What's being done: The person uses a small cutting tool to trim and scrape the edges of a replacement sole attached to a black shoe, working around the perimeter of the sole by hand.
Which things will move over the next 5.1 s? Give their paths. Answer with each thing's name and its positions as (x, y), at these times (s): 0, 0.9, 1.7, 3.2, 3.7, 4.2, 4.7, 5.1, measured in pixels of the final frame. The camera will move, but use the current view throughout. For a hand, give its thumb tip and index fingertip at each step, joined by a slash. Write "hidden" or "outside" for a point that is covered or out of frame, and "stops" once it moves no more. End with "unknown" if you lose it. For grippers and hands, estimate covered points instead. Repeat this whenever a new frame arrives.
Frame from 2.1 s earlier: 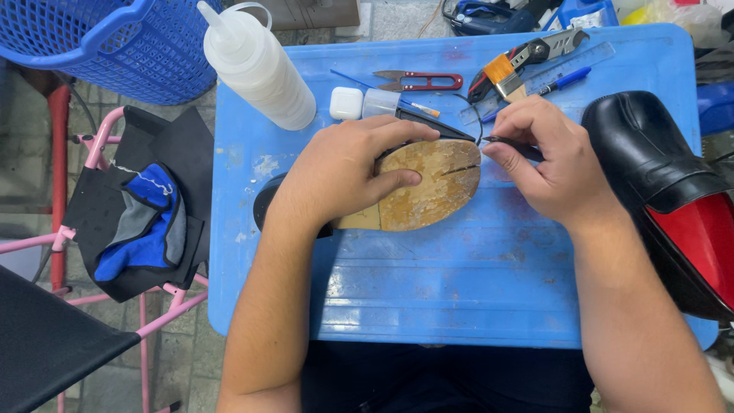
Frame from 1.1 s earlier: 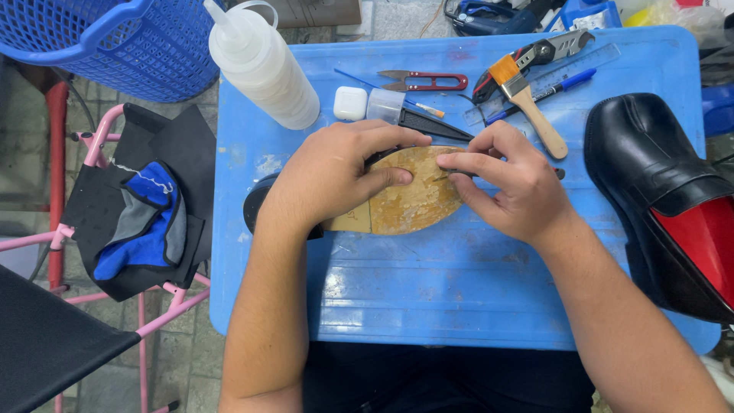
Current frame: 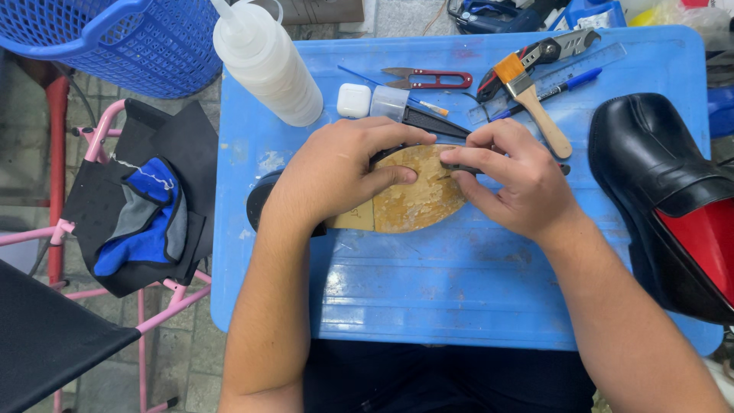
slim black craft knife with red end: (505, 169) (508, 168) (514, 162) (506, 177) (532, 179) (523, 185) (520, 182) (527, 177)
right hand: (458, 173)/(447, 153) (460, 173)/(450, 154) (470, 171)/(465, 160) (472, 189)/(459, 167) (473, 184)/(466, 173) (454, 191)/(460, 176) (452, 186)/(462, 176) (459, 180)/(467, 170)

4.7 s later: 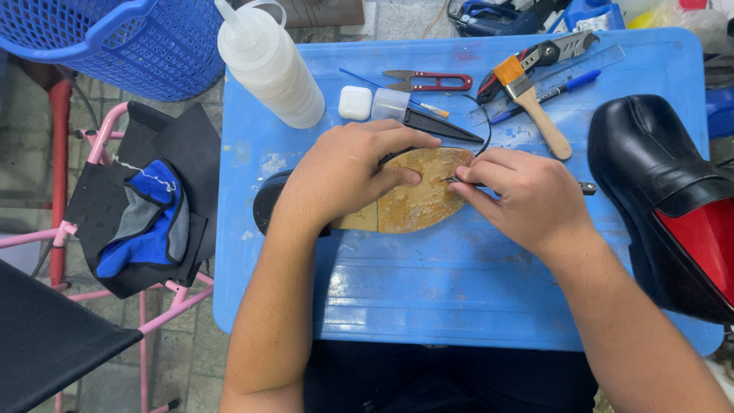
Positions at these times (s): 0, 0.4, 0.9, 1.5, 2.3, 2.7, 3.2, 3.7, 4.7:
left hand: (420, 183)/(434, 142) (419, 184)/(434, 142) (420, 180)/(435, 141) (420, 182)/(435, 141) (420, 181)/(434, 141) (418, 181)/(433, 140) (420, 181)/(432, 141) (419, 176)/(429, 140) (396, 234)/(423, 126)
right hand: (454, 188)/(464, 178) (461, 181)/(469, 171) (464, 185)/(470, 175) (457, 183)/(467, 175) (464, 189)/(458, 173) (478, 187)/(453, 175) (467, 182)/(448, 168) (478, 177)/(465, 158) (474, 192)/(474, 175)

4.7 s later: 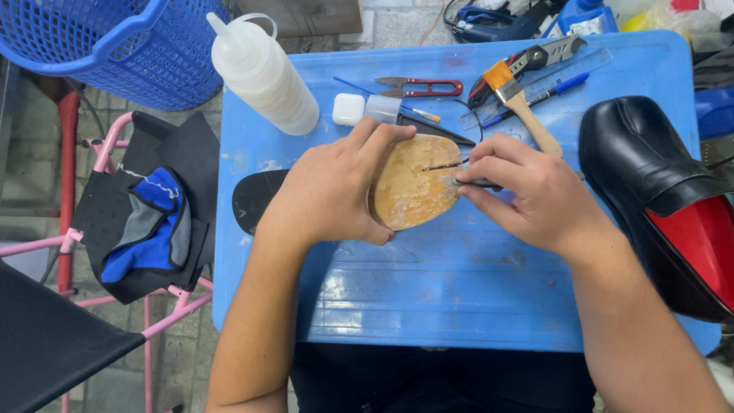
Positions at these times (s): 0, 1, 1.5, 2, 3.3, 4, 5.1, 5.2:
black shoe with worn tan sole: (358, 190) (359, 194) (357, 194) (353, 190) (354, 204) stops
slim black craft knife with red end: (512, 181) (498, 175) (498, 171) (495, 164) (490, 178) (515, 170) stops
left hand: (387, 238)/(412, 131) (389, 238)/(412, 137) (387, 238)/(412, 137) (385, 237)/(406, 131) (423, 225)/(405, 132) (421, 231)/(414, 162) stops
right hand: (464, 196)/(464, 179) (449, 183)/(448, 172) (445, 184)/(437, 169) (454, 173)/(426, 164) (456, 187)/(457, 172) (452, 193)/(449, 184) (444, 194)/(453, 190) (442, 196)/(453, 192)

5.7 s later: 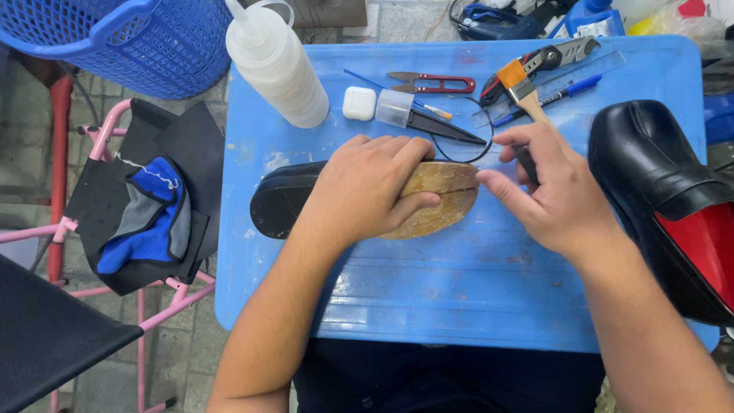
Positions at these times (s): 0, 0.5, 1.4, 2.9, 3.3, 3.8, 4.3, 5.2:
black shoe with worn tan sole: (366, 201) (350, 204) (356, 198) (366, 188) stops
slim black craft knife with red end: (526, 163) (497, 182) (520, 191) (509, 179) (511, 171) (509, 191) stops
left hand: (441, 203)/(425, 158) (428, 179)/(415, 168) (426, 218)/(423, 201) (409, 220)/(428, 123) (409, 224)/(409, 119) stops
right hand: (488, 181)/(506, 144) (473, 184)/(471, 145) (431, 251)/(436, 161) (469, 206)/(473, 139) (491, 174)/(499, 158) (472, 193)/(469, 172) (473, 188)/(472, 172) (477, 194)/(482, 177)

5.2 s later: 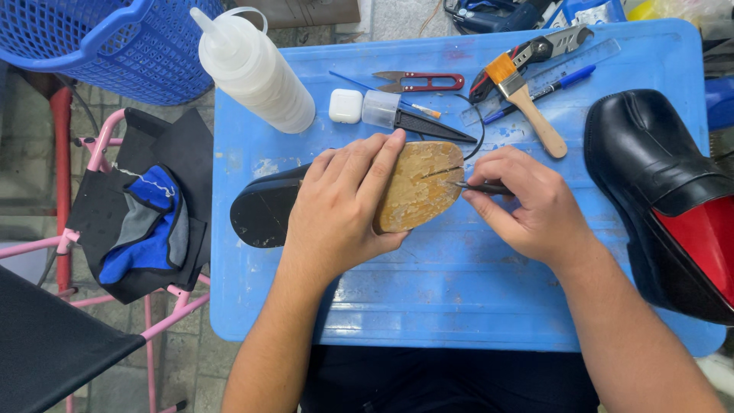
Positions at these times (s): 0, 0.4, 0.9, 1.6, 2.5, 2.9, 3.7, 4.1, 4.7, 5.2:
slim black craft knife with red end: (502, 190) (502, 197) (486, 206) (496, 200) (486, 198) (493, 196) (496, 205) (488, 201) (487, 200) (498, 193)
left hand: (400, 231)/(397, 129) (402, 231)/(397, 128) (400, 227)/(390, 118) (399, 228)/(389, 117) (400, 224)/(387, 112) (399, 226)/(389, 116) (400, 227)/(390, 118) (401, 227)/(394, 119) (400, 231)/(392, 123) (400, 232)/(399, 124)
right hand: (470, 197)/(475, 180) (469, 208)/(471, 190) (449, 217)/(445, 190) (447, 209)/(432, 194) (442, 205)/(434, 184) (453, 193)/(451, 170) (447, 210)/(433, 193) (447, 207)/(437, 185) (444, 214)/(442, 195) (448, 212)/(440, 195)

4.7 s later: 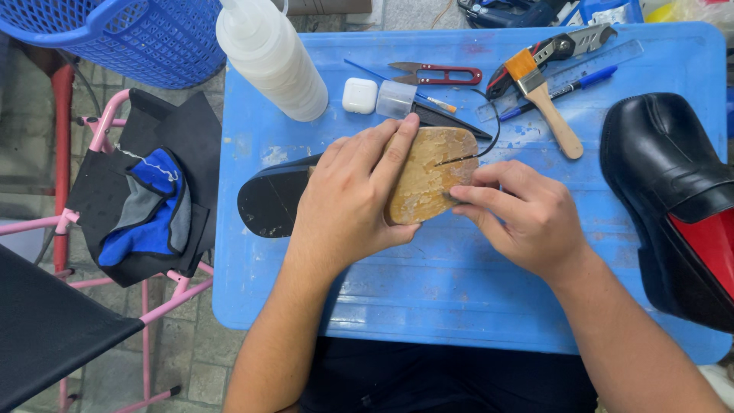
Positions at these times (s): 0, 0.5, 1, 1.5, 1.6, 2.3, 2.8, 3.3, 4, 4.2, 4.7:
slim black craft knife with red end: (505, 196) (516, 190) (517, 187) (513, 183) (513, 182) (510, 188) (505, 192) (513, 191) (527, 188) (551, 193) (551, 193)
left hand: (411, 225)/(412, 113) (411, 226)/(419, 114) (409, 227)/(419, 118) (406, 227)/(424, 122) (406, 227)/(424, 122) (410, 226)/(421, 117) (410, 227)/(418, 115) (409, 226)/(421, 115) (419, 226)/(426, 121) (429, 227)/(447, 145) (454, 195)/(455, 189)
right hand: (456, 210)/(456, 190) (460, 208)/(454, 190) (464, 206)/(456, 192) (460, 205)/(452, 191) (461, 203)/(452, 192) (459, 201)/(444, 187) (456, 205)/(451, 189) (464, 206)/(453, 181) (485, 186)/(493, 156) (468, 162)/(460, 126) (468, 150)/(453, 123)

